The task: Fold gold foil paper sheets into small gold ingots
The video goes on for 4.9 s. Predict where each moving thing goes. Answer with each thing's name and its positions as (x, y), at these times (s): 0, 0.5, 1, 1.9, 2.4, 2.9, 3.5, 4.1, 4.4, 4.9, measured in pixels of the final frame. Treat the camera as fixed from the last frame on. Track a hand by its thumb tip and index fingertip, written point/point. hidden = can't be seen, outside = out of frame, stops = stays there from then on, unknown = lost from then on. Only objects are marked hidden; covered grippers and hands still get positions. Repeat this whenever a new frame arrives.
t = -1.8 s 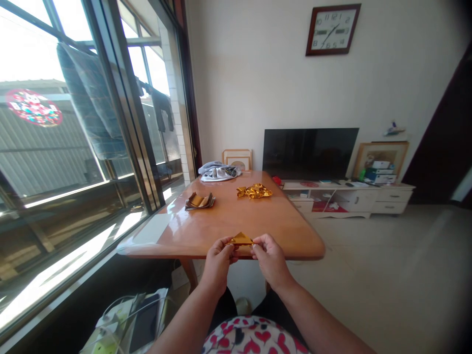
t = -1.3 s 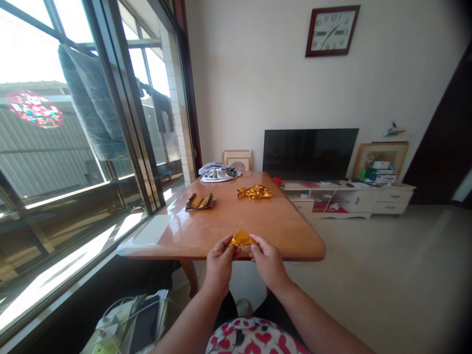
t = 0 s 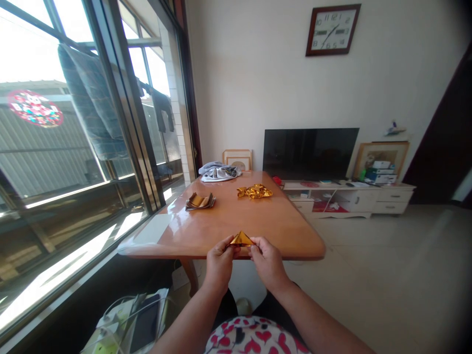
left hand: (237, 246)/(235, 236) (237, 245)/(234, 236) (238, 245)/(239, 241) (237, 246)/(238, 241) (243, 243)/(240, 240) (242, 244)/(240, 242) (243, 244)/(241, 244) (243, 244)/(240, 243) (242, 244)/(239, 242) (240, 243)/(234, 238)
right hand: (253, 246)/(248, 242) (253, 245)/(250, 242) (255, 245)/(251, 247) (255, 244)/(254, 248) (255, 244)/(254, 247) (255, 246)/(253, 250) (255, 245)/(253, 249) (256, 245)/(253, 249) (257, 246)/(255, 252) (259, 245)/(258, 254)

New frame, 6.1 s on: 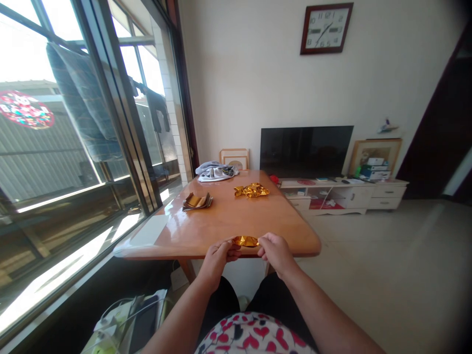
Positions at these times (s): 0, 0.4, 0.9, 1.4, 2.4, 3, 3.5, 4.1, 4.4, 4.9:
right hand: (260, 239)/(260, 246) (260, 241)/(261, 248) (258, 242)/(258, 249) (257, 244)/(256, 250) (255, 244)/(254, 250) (252, 243)/(249, 251) (251, 241)/(249, 249) (255, 238)/(250, 242) (256, 239)/(251, 238) (252, 244)/(253, 245)

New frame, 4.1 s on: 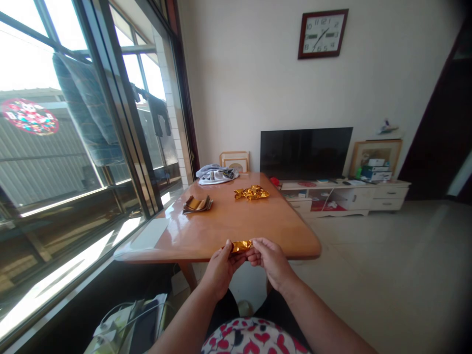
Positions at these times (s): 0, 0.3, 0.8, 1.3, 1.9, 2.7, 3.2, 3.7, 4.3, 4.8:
folded gold foil ingot: (241, 246) (241, 246) (243, 249) (241, 248) (241, 245) (242, 220) (240, 206) stops
left hand: (233, 240)/(242, 244) (232, 241)/(242, 244) (236, 241)/(243, 243) (225, 237)/(240, 239) (228, 237)/(240, 237) (233, 213)/(245, 222) (234, 197)/(241, 207) (231, 196)/(238, 203) (233, 202)/(234, 201) (232, 209)/(236, 205)
right hand: (254, 240)/(250, 245) (255, 242)/(250, 241) (252, 247)/(252, 248) (254, 242)/(252, 248) (254, 240)/(252, 246) (250, 216)/(249, 222) (249, 201)/(247, 207) (245, 200)/(245, 202) (244, 202)/(245, 205) (243, 204)/(244, 204)

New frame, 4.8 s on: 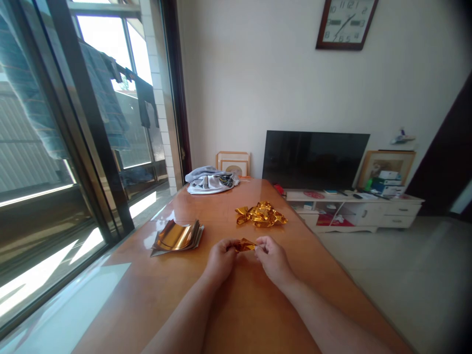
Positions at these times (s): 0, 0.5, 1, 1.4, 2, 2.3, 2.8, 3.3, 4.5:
left hand: (235, 252)/(241, 244) (236, 253)/(241, 242) (242, 255)/(243, 241) (242, 254)/(245, 243) (242, 253)/(244, 243) (242, 256)/(246, 245) (242, 255)/(246, 246) (236, 241)/(238, 241) (221, 231)/(223, 238)
right hand: (255, 248)/(255, 245) (253, 250)/(248, 243) (254, 250)/(248, 247) (252, 252)/(246, 250) (253, 251)/(248, 247) (254, 251)/(248, 247) (255, 249)/(254, 247) (261, 248)/(260, 250) unknown

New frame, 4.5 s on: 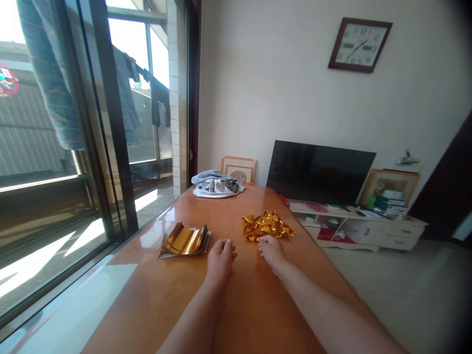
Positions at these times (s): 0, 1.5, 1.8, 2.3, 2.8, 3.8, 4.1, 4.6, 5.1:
white-backed gold foil sheet: (184, 240) (184, 240) (184, 240) (190, 233) (189, 234) (187, 236) (188, 236) (191, 228) (259, 239)
left hand: (233, 239)/(234, 246) (202, 228)/(203, 230) (183, 231)/(183, 233) (200, 241)/(198, 241) unknown

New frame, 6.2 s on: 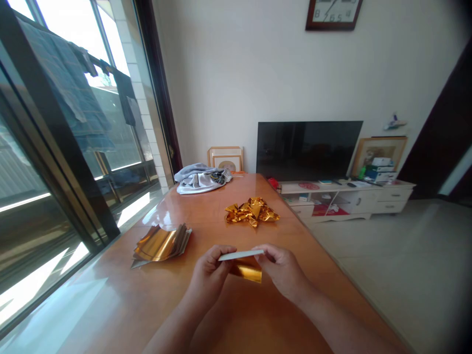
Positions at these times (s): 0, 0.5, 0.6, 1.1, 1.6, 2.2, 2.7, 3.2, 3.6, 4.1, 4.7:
left hand: (233, 260)/(236, 254) (232, 285)/(249, 275) (232, 288)/(248, 283) (234, 281)/(242, 284) (240, 293)/(237, 286) (237, 280)/(232, 290) (237, 273)/(230, 286) (234, 277)/(229, 285) (234, 278)/(228, 285) stops
right hand: (255, 255)/(251, 256) (259, 260)/(252, 255) (261, 263)/(252, 260) (254, 292)/(252, 278) (261, 287)/(259, 287) (261, 279)/(266, 288) (260, 271)/(271, 280) (263, 277)/(272, 284) (264, 277)/(273, 284) (265, 281)/(270, 285) (264, 280)/(269, 283)

